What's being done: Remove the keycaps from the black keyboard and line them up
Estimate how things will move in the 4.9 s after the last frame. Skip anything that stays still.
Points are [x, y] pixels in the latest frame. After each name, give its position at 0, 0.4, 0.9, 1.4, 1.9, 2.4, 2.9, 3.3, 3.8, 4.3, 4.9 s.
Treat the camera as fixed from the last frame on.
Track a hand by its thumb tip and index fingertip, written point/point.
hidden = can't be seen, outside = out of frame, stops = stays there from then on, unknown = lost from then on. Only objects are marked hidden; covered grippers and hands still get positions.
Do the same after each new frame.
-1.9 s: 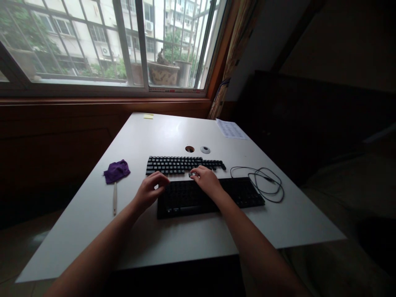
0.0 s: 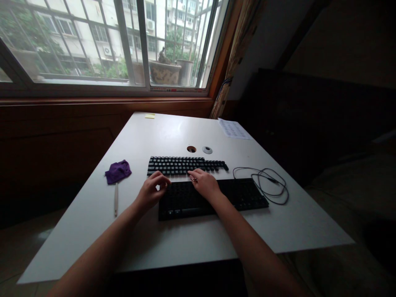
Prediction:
wire keycap puller: [196, 179] [196, 180] [196, 180] [195, 180] [199, 178] [245, 183] [240, 193] [228, 195] stops
left hand: [167, 185]/[171, 186] [166, 186]/[171, 186] [166, 186]/[171, 187] [166, 188]/[172, 187] [166, 187]/[171, 187] [166, 189]/[172, 188] [167, 188]/[172, 189] [167, 188]/[172, 190] [167, 189]/[174, 191] [166, 191]/[176, 193] [167, 193]/[177, 195]
right hand: [192, 177]/[188, 173] [193, 176]/[189, 171] [192, 177]/[188, 173] [192, 177]/[188, 173] [195, 175]/[191, 170] [248, 179]/[236, 174] [233, 189]/[228, 194] [222, 190]/[223, 197] [221, 187]/[220, 197] [226, 182]/[223, 193] [222, 187]/[221, 197]

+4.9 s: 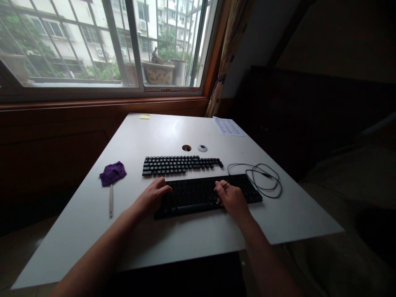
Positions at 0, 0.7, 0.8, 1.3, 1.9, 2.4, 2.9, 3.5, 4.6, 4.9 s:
wire keycap puller: [222, 188] [224, 188] [221, 190] [218, 190] [223, 188] [215, 189] [196, 187] [195, 190] [198, 191] [199, 194]
black keycap: hidden hidden hidden [210, 203] [211, 202] [204, 197] [184, 196] [184, 199] [181, 201] [180, 200]
left hand: [163, 192]/[173, 193] [162, 192]/[173, 194] [162, 193]/[173, 194] [163, 192]/[172, 194] [163, 191]/[172, 194] [172, 195]/[175, 194] [179, 204]/[185, 201] [178, 206]/[183, 203] [175, 203]/[180, 201] [173, 200]/[178, 199]
right hand: [216, 183]/[216, 193] [220, 183]/[218, 192] [215, 186]/[216, 195] [209, 190]/[213, 196] [214, 186]/[217, 195] [205, 187]/[208, 196] [186, 188]/[190, 196] [184, 189]/[188, 198] [188, 187]/[189, 197] [189, 188]/[189, 198]

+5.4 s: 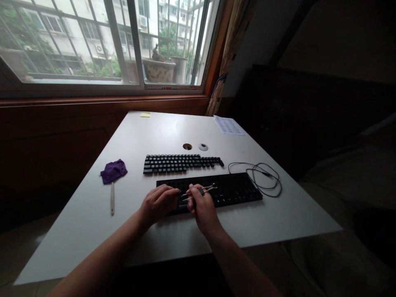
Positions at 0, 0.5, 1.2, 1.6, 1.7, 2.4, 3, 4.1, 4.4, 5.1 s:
wire keycap puller: [199, 192] [194, 196] [198, 197] [198, 196] [198, 196] [198, 196] [194, 172] [197, 177] stops
black keycap: [179, 195] [181, 192] [184, 195] [184, 196] [184, 196] [185, 195] [190, 171] stops
left hand: [175, 196]/[179, 192] [175, 194]/[179, 191] [178, 201]/[184, 196] [178, 201]/[183, 196] [177, 202]/[184, 196] [177, 201]/[184, 196] [164, 182]/[171, 180] [163, 183]/[170, 181] [165, 183]/[170, 184] [165, 183]/[169, 185]
right hand: [192, 186]/[190, 194] [189, 195]/[184, 195] [186, 198]/[186, 197] [186, 199]/[185, 198] [186, 199]/[185, 198] [185, 200]/[184, 199] [192, 174]/[192, 171] [198, 178]/[188, 172] stops

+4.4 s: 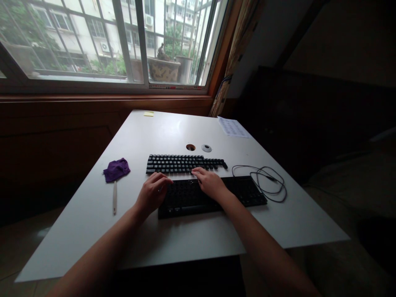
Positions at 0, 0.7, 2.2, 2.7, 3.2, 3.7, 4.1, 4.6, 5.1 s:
wire keycap puller: [199, 178] [199, 178] [237, 178] [244, 193] [231, 195] [232, 191] [228, 191] [205, 191] [200, 191]
black keycap: hidden hidden hidden hidden [219, 206] [219, 202] [214, 198] [189, 196] [184, 195]
left hand: [168, 184]/[172, 185] [168, 184]/[172, 186] [167, 184]/[172, 186] [166, 185]/[172, 187] [164, 187]/[172, 188] [165, 189]/[174, 190] [168, 189]/[176, 190] [182, 203]/[186, 191] [181, 201]/[182, 194]
right hand: [200, 180]/[191, 173] [199, 179]/[191, 172] [234, 170]/[225, 173] [236, 187]/[237, 196] [221, 191]/[224, 200] [226, 186]/[226, 195] [221, 186]/[222, 196] [200, 186]/[198, 192] [194, 185]/[191, 190]

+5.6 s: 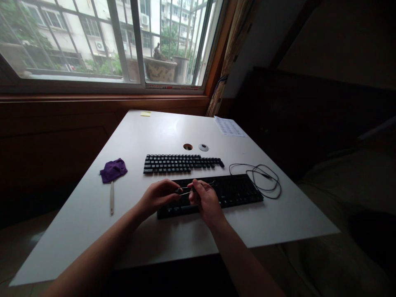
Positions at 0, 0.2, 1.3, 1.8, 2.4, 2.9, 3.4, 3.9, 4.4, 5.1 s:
wire keycap puller: [196, 187] [197, 187] [194, 192] [204, 172] [205, 172] [202, 177] [202, 175] [201, 175] stops
black keycap: [179, 191] [177, 191] [179, 191] [196, 173] [196, 171] [195, 171] [193, 170] [193, 170] [193, 169] hidden
left hand: [178, 198]/[178, 191] [177, 195]/[177, 188] [178, 197]/[175, 191] [172, 188]/[175, 186] [173, 189]/[175, 190] stops
right hand: [196, 181]/[189, 187] [197, 180]/[190, 188] [181, 197]/[179, 192] [199, 174]/[197, 172] [199, 172]/[198, 170] [199, 176]/[194, 172] [198, 174]/[193, 171] [198, 174]/[192, 171] [198, 173]/[192, 170] [194, 174]/[190, 169]

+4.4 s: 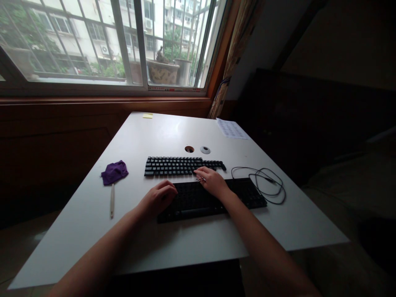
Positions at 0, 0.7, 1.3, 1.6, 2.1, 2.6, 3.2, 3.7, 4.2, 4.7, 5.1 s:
wire keycap puller: [202, 179] [199, 179] [199, 179] [199, 179] [210, 174] [247, 187] [252, 196] [249, 197] [243, 195] [240, 195] [240, 195]
right hand: [199, 176]/[193, 173] [195, 178]/[191, 172] [195, 177]/[191, 172] [196, 177]/[191, 172] [205, 171]/[201, 169] [241, 181]/[241, 191] [246, 190]/[245, 195] [244, 189]/[244, 197] [239, 185]/[238, 195] [235, 187]/[236, 198] [235, 186]/[235, 196]

